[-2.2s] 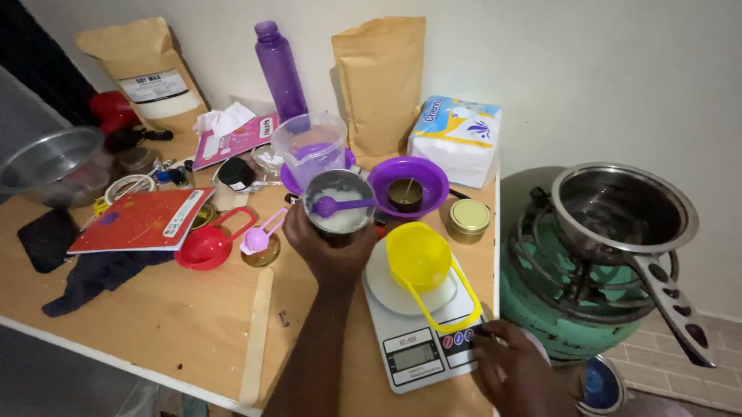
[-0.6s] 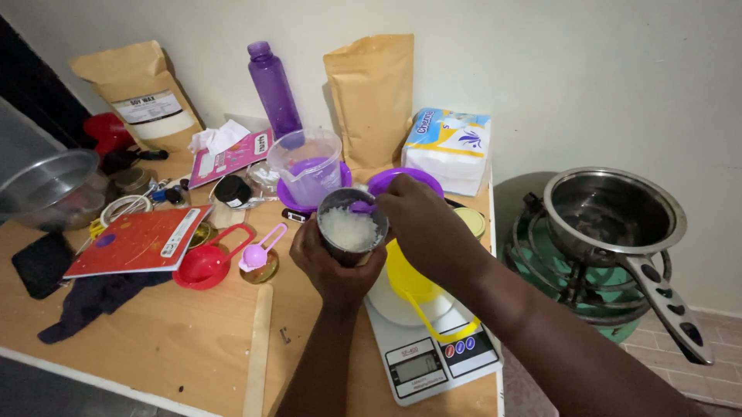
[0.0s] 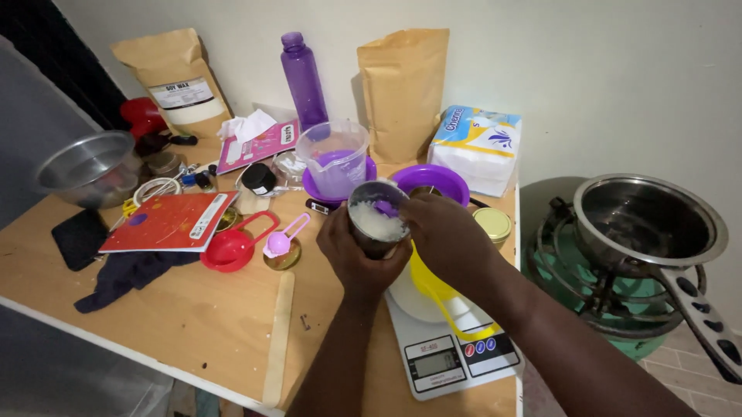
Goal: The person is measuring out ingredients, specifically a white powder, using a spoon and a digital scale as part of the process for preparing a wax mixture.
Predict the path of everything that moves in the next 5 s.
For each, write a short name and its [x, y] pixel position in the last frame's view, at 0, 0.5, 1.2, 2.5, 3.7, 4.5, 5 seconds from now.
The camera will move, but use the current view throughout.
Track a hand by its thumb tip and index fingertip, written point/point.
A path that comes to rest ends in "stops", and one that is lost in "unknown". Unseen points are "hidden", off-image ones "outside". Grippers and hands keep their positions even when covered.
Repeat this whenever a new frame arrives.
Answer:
metal cup of white powder: [379, 218] [381, 218] [382, 220] [378, 218] [360, 216] [357, 217] [311, 243]
purple measuring spoon: [387, 210] [390, 229] [397, 215] [464, 255] [458, 281] [448, 286] [387, 319]
yellow measuring cup: [438, 290] [438, 290] [438, 290] [438, 290] [438, 290] [428, 285] [366, 322]
left hand: [405, 233]/[345, 207] [402, 231]/[344, 208] [407, 236]/[346, 208] [403, 233]/[341, 207] [395, 224]/[343, 203] [395, 228]/[332, 204] [336, 259]/[301, 233]
right hand: [408, 217]/[396, 216] [407, 227]/[400, 232] [428, 213]/[421, 219] [498, 254]/[491, 272] [476, 303]/[470, 303] [472, 308]/[456, 313] [403, 337]/[397, 346]

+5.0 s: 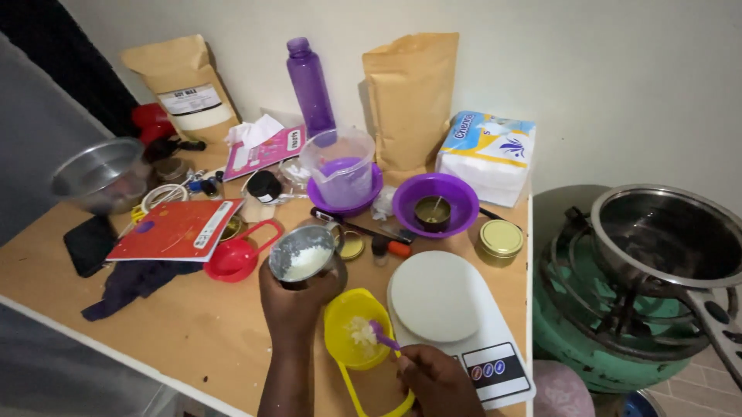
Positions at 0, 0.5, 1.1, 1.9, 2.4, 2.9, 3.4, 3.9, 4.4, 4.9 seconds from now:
metal cup of white powder: [305, 257] [319, 265] [324, 267] [327, 272] stops
purple measuring spoon: [383, 337] [353, 357] stops
dark cloth: [137, 281] [137, 281] [137, 281] [137, 281] [137, 281] [150, 274] [164, 253] [170, 272] [445, 339] [517, 343]
red-orange notebook: [175, 231] [175, 231] [175, 231] [175, 231] [175, 231] [175, 231] [193, 222] [195, 242] stops
left hand: [329, 276]/[294, 247] [343, 282]/[303, 253] [348, 284]/[298, 246] [226, 268]/[207, 260] [162, 272]/[140, 266] [164, 270]/[140, 274] [129, 252]/[111, 251] [99, 289]/[101, 275] [393, 354]/[418, 330] [510, 304]/[500, 305]
right hand: [399, 357]/[393, 366] [385, 373]/[379, 371] [391, 380]/[391, 370] [250, 311]/[253, 304] [176, 324]/[179, 316] [197, 291]/[196, 291] [214, 268]/[210, 274] [212, 253]/[190, 280] [485, 340]/[485, 287] [594, 350]/[580, 371]

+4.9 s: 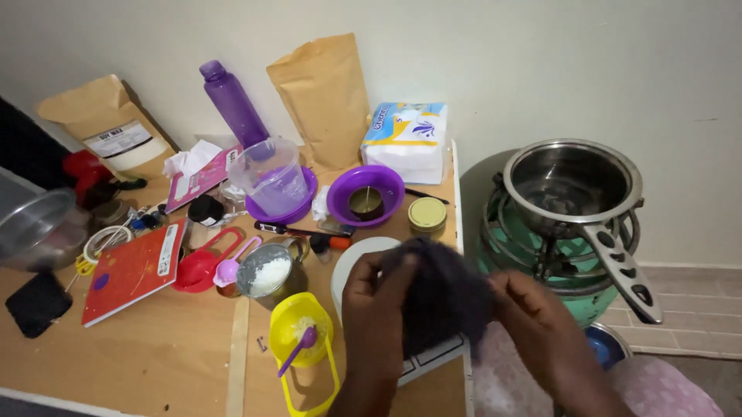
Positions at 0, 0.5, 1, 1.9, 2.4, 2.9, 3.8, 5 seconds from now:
white digital scale: [388, 303] [388, 303] [388, 303] [388, 303] [389, 298] [386, 310] [384, 294] [373, 330]
dark cloth: [441, 297] [440, 285] [417, 308] [460, 284] [465, 204] [360, 248] [406, 267] [427, 210]
left hand: [407, 259]/[401, 262] [418, 272]/[402, 254] [405, 236]/[414, 234] [402, 260]/[389, 246] [431, 379]/[423, 346] [435, 371]/[426, 354] [425, 363]/[423, 358] [420, 313]/[404, 285]
right hand: [489, 285]/[484, 306] [492, 272]/[474, 242] [427, 275]/[409, 252] [472, 259]/[466, 239] [465, 221]/[476, 179] [362, 281]/[344, 258] [438, 283]/[415, 287] [433, 198]/[423, 170]

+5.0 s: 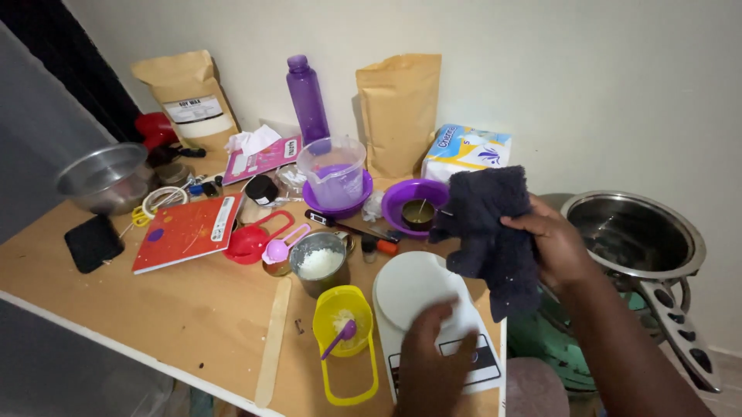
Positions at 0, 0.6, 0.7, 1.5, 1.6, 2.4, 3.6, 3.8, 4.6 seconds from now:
dark cloth: [492, 234] [479, 247] [483, 246] [504, 233] [504, 227] [505, 205] [515, 275] [493, 291] [484, 320]
left hand: [471, 331]/[456, 301] [473, 197]/[459, 194] [489, 190]/[474, 189] [562, 143]/[525, 144] [559, 124]/[522, 126] [453, 71]/[436, 88] [496, 317]/[522, 298] [509, 347]/[511, 331] [484, 296]/[470, 282]
right hand: [505, 223]/[495, 195] [513, 242]/[506, 230] [519, 246]/[516, 234] [509, 207]/[510, 181] [515, 217]/[509, 184] [563, 178]/[571, 213] [541, 254]/[513, 263] [524, 286]/[509, 269] [489, 306]/[481, 281]

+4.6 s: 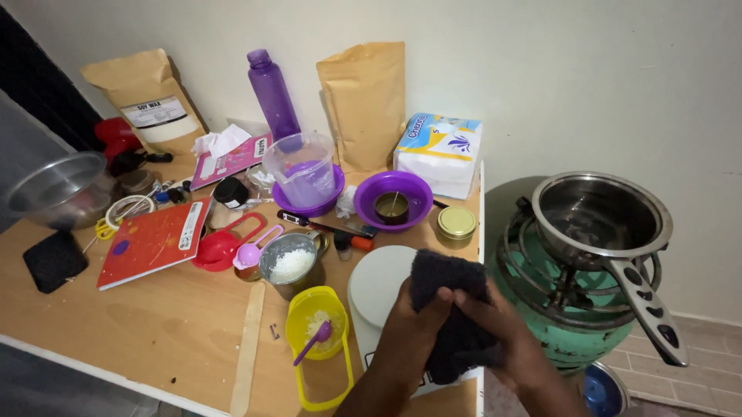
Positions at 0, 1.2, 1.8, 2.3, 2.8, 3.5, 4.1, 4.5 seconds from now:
purple measuring spoon: [317, 339] [296, 337] [273, 338] stops
yellow measuring cup: [319, 335] [297, 332] [278, 336] stops
white digital scale: [392, 307] [392, 307] [392, 307] [392, 307] [377, 329] [378, 301] [360, 323] [375, 305]
dark cloth: [452, 310] [453, 347] [442, 356] [476, 345] [468, 338] [367, 319] [415, 253] [378, 296]
left hand: [448, 287]/[438, 273] [288, 370]/[298, 356] [247, 373]/[271, 354] [343, 377]/[351, 374] [363, 319]/[369, 339] [376, 349]/[351, 302] [360, 360]/[336, 311] [350, 335]/[350, 310]
right hand: [457, 296]/[450, 271] [451, 334]/[444, 321] [440, 344]/[436, 324] [478, 330]/[467, 316] [467, 321]/[456, 313] [375, 346]/[353, 307] [428, 275]/[417, 226] [330, 353]/[326, 311]

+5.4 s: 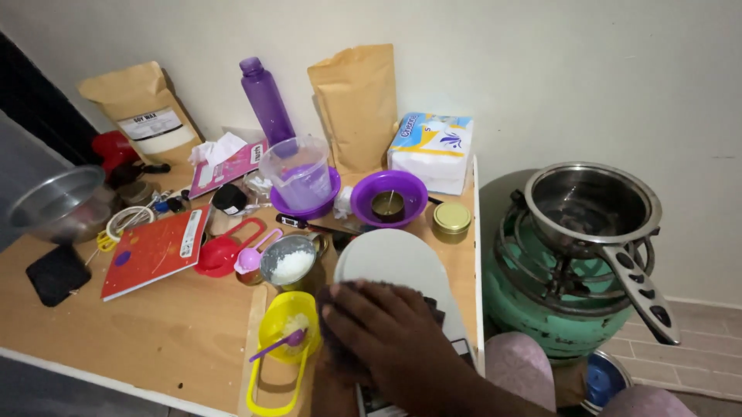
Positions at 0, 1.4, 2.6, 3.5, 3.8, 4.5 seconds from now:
white digital scale: [400, 301] [352, 301] hidden [193, 324] [180, 327] [183, 329]
dark cloth: [365, 319] [412, 333] [466, 339] [263, 343] [229, 340] [268, 340]
left hand: [369, 378]/[353, 305] [352, 356]/[311, 297] unknown
right hand: [341, 361]/[324, 311] [418, 350]/[390, 337] [485, 337]/[472, 315] [258, 323]/[251, 301] [222, 326]/[223, 307] [262, 318]/[258, 296]

